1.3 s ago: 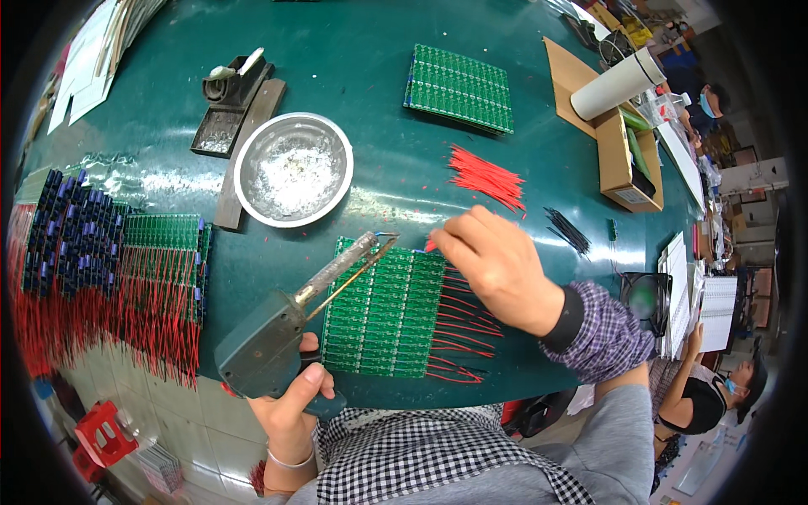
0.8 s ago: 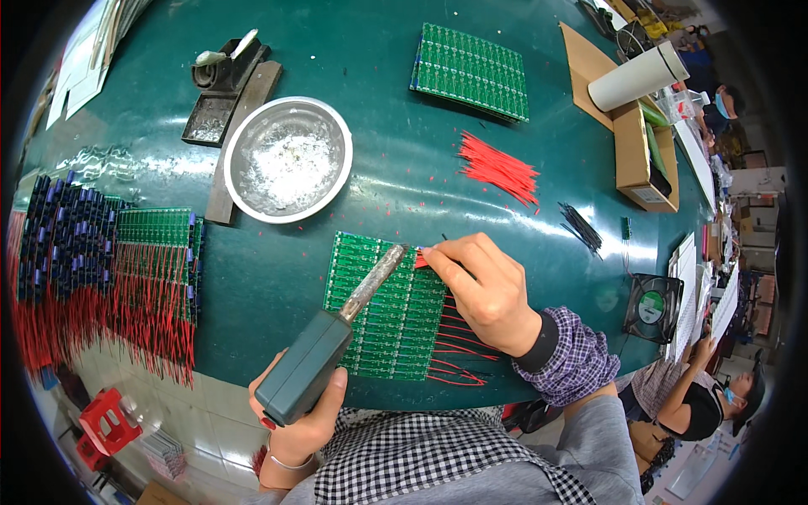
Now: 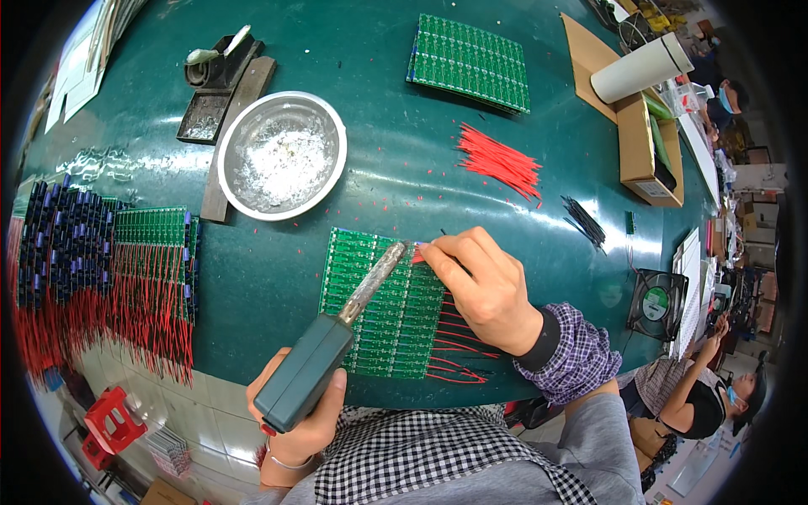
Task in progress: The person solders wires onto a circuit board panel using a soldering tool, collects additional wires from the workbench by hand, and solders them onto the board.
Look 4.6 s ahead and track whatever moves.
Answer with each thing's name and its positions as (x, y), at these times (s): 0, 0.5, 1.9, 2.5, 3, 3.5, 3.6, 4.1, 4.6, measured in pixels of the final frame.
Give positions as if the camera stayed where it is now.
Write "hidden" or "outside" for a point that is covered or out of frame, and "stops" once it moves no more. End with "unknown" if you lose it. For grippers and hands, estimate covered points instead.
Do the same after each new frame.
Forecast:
dark green soldering gun: (317, 353) (315, 353) (316, 360) (319, 363) (323, 358) (327, 353) (327, 353) (168, 309) (297, 364)
small bunch of red wires: (420, 255) (421, 255) (416, 265) (416, 276) (417, 268) (417, 269) (416, 269) (415, 269) (417, 275)

